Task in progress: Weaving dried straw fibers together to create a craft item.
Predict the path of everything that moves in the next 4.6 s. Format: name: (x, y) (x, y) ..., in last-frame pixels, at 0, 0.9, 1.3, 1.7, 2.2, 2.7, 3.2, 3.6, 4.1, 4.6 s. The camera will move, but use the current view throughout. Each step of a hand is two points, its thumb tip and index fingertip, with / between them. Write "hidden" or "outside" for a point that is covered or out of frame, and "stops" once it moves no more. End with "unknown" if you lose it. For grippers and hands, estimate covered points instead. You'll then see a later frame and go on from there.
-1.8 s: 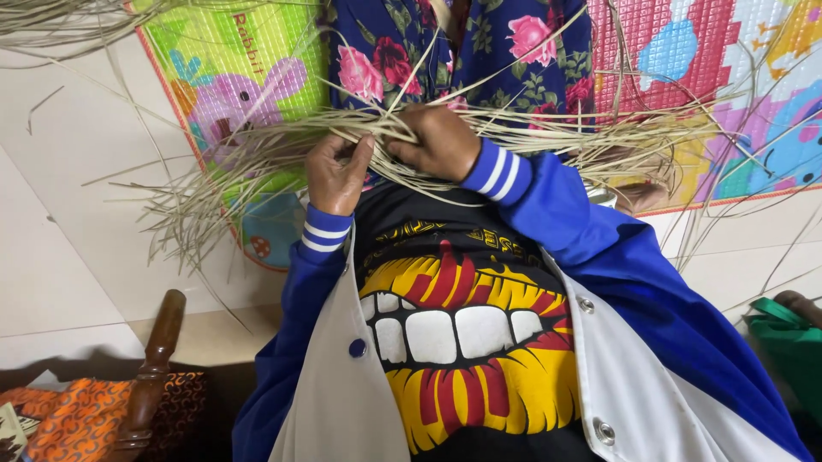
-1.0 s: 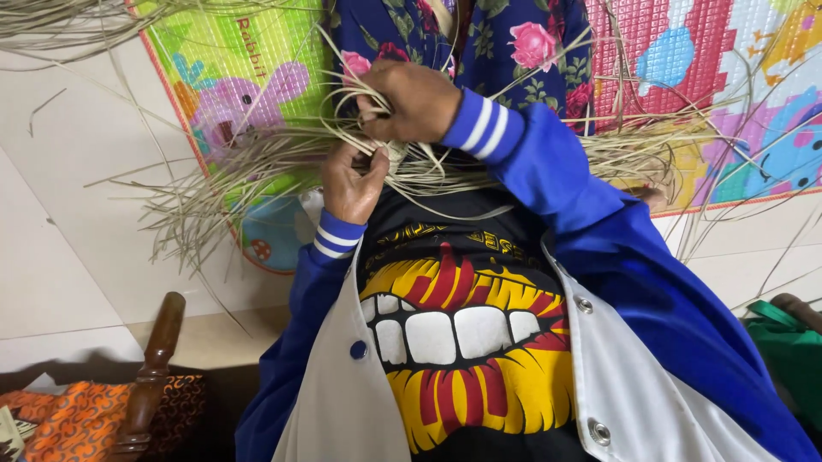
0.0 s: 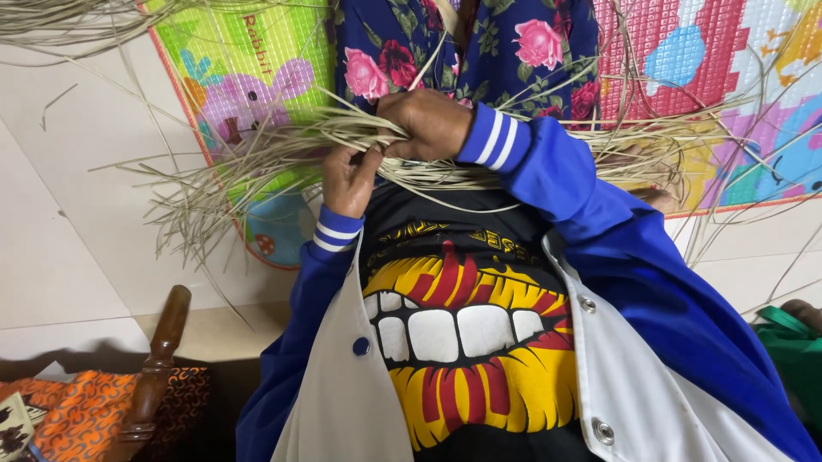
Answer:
partly woven straw piece: (392, 154) (391, 151) (390, 151) (387, 151) (392, 150) (393, 151) (381, 150) (388, 145) (394, 137) (380, 120)
left hand: (377, 154)/(379, 146) (377, 144)/(374, 141) (376, 140)/(373, 142) (376, 143)/(375, 137) (378, 143)/(374, 136) (379, 146)/(372, 131) (367, 135)/(362, 127) (377, 129)/(370, 143) (386, 127)/(371, 105) (372, 117)/(360, 127)
right hand: (390, 153)/(387, 142) (399, 151)/(409, 143) (400, 154)/(406, 143) (380, 136)/(389, 130) (400, 129)/(392, 105) (396, 129)/(392, 116) (397, 147)/(400, 143) (403, 137)/(415, 137) (400, 153)/(410, 146) (578, 71)/outside

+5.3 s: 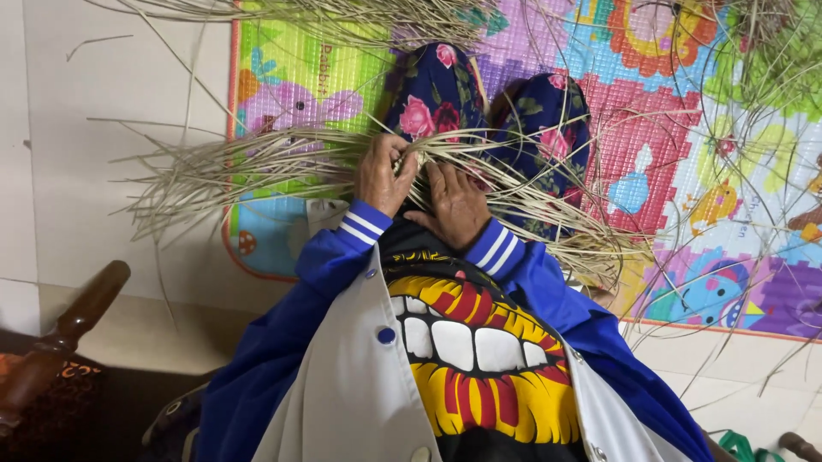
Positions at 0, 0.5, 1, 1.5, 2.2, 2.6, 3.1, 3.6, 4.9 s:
partly woven straw piece: (419, 159) (413, 178) (410, 178) (415, 182) (415, 177) (422, 183) (417, 184) stops
left hand: (411, 154)/(403, 151) (284, 108)/(287, 112) (306, 174)/(328, 190) (416, 160)/(408, 180) (402, 157)/(402, 179) (413, 169)/(411, 158) (409, 171)/(410, 171) (412, 171)/(410, 168) (411, 163)/(408, 170)
right hand: (407, 214)/(429, 162) (425, 199)/(439, 181) (419, 196)/(436, 188) (442, 185)/(435, 194) (448, 178)/(439, 187) (421, 209)/(443, 175) (420, 163)/(421, 157) (423, 158)/(428, 158) (418, 184)/(421, 187)

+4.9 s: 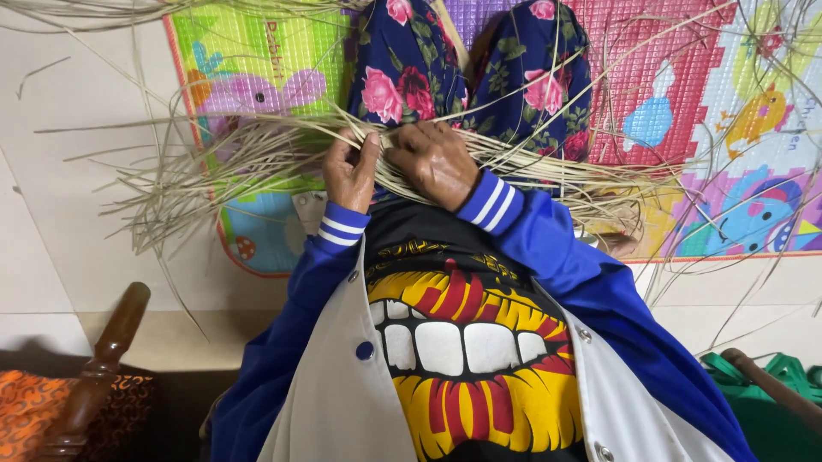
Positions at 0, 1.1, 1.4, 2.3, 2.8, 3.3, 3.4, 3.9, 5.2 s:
partly woven straw piece: (385, 157) (397, 154) (397, 165) (415, 162) (414, 163) (417, 159) (417, 162) (424, 148) (412, 147)
left hand: (376, 134)/(375, 141) (388, 133)/(381, 135) (394, 143)/(386, 140) (403, 152)/(396, 142) (403, 151)/(397, 143) (403, 150)/(397, 142) (403, 152)/(398, 142) (415, 130)/(412, 122) (407, 132)/(398, 86)
right hand: (388, 156)/(394, 158) (541, 179)/(555, 192) (502, 65)/(507, 55) outside outside outside outside outside (594, 91)/(600, 77)

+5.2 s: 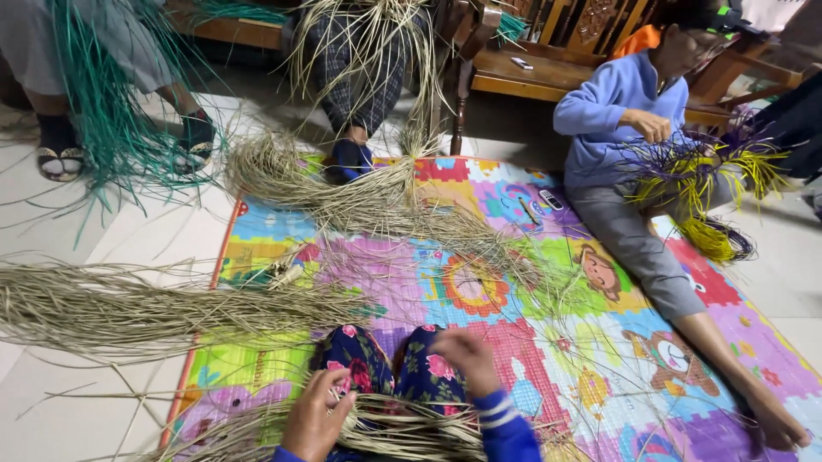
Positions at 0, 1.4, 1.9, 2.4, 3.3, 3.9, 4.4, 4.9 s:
single straw strand: hidden (314, 339) (379, 341) (335, 349) (335, 358) (330, 356) (303, 365) (351, 344)
right hand: (446, 349)/(445, 342) (503, 307)/(503, 314) (383, 344)/(382, 340) (490, 325)/(487, 327) (354, 364)/(342, 354) (455, 330)/(450, 331) (421, 343)/(416, 342) (350, 365)/(344, 363)

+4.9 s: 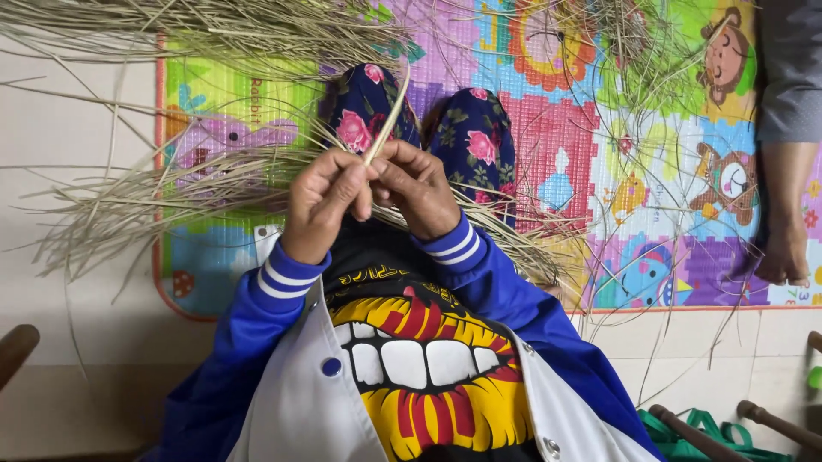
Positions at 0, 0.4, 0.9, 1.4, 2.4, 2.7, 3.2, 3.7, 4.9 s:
single straw strand: (383, 135) (397, 152) (361, 174) (295, 189) (400, 181) (429, 170) (455, 174) (471, 170) (411, 211)
left hand: (355, 165)/(369, 171) (349, 182)/(360, 187) (106, 217)/(130, 207) unknown
right hand: (376, 163)/(367, 155) (455, 118)/(447, 109) (570, 123)/(568, 117) (558, 145)/(556, 141) (410, 170)/(393, 162) (508, 121)/(495, 113) (633, 110)/(626, 98) (678, 134)/(675, 119) (667, 152)/(665, 142)

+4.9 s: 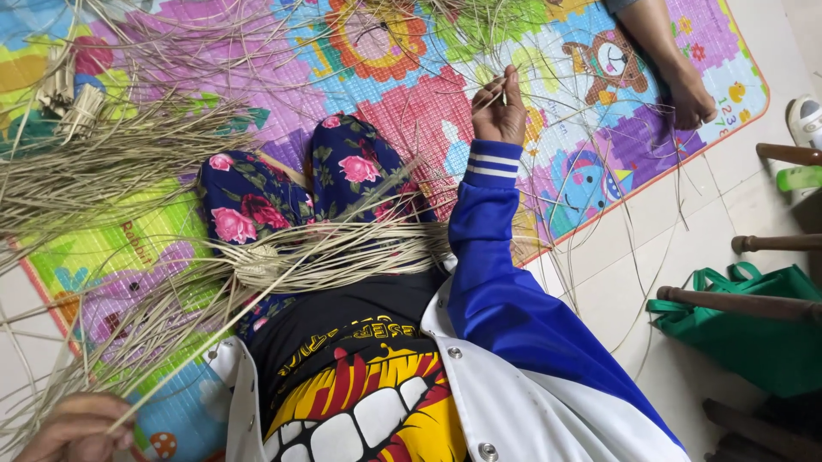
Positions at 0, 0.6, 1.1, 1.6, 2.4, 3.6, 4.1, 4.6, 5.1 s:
partly woven straw piece: (257, 266) (257, 266) (257, 266) (257, 266) (255, 291) (257, 302) stops
single straw strand: (302, 263) (195, 244) (178, 262) (103, 358) (102, 304) (108, 300) hidden hidden hidden
left hand: (117, 433)/(119, 420) (177, 309)/(184, 298) (176, 268)/(178, 258) outside (195, 309)/(171, 295) (237, 308)/(239, 309) (245, 315)/(244, 312) (248, 312)/(242, 310) (244, 307)/(241, 305)
right hand: (518, 75)/(513, 66) (383, 113)/(390, 90) (180, 273)/(179, 262) (247, 254)/(251, 254) (262, 271)/(263, 270) (255, 279)/(259, 276) (251, 284)/(256, 280) (243, 282)/(244, 277) (249, 283)/(249, 280)

